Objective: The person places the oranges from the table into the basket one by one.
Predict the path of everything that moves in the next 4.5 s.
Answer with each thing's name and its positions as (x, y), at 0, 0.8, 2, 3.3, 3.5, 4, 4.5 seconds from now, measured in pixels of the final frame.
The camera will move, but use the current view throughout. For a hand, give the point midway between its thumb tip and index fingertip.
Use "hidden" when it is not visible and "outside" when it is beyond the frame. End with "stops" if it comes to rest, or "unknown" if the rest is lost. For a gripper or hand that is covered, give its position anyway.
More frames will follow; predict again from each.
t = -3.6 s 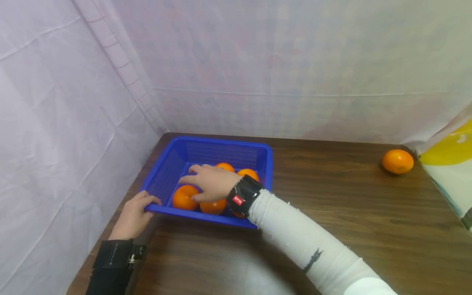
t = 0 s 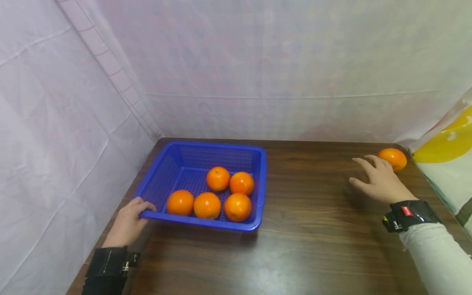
orange: (392, 160) (392, 160) (386, 160) (370, 164) (359, 161) (332, 158) (312, 159)
right hand: (348, 170) (367, 161) (371, 158) (356, 164) (346, 161) (321, 160) (300, 163)

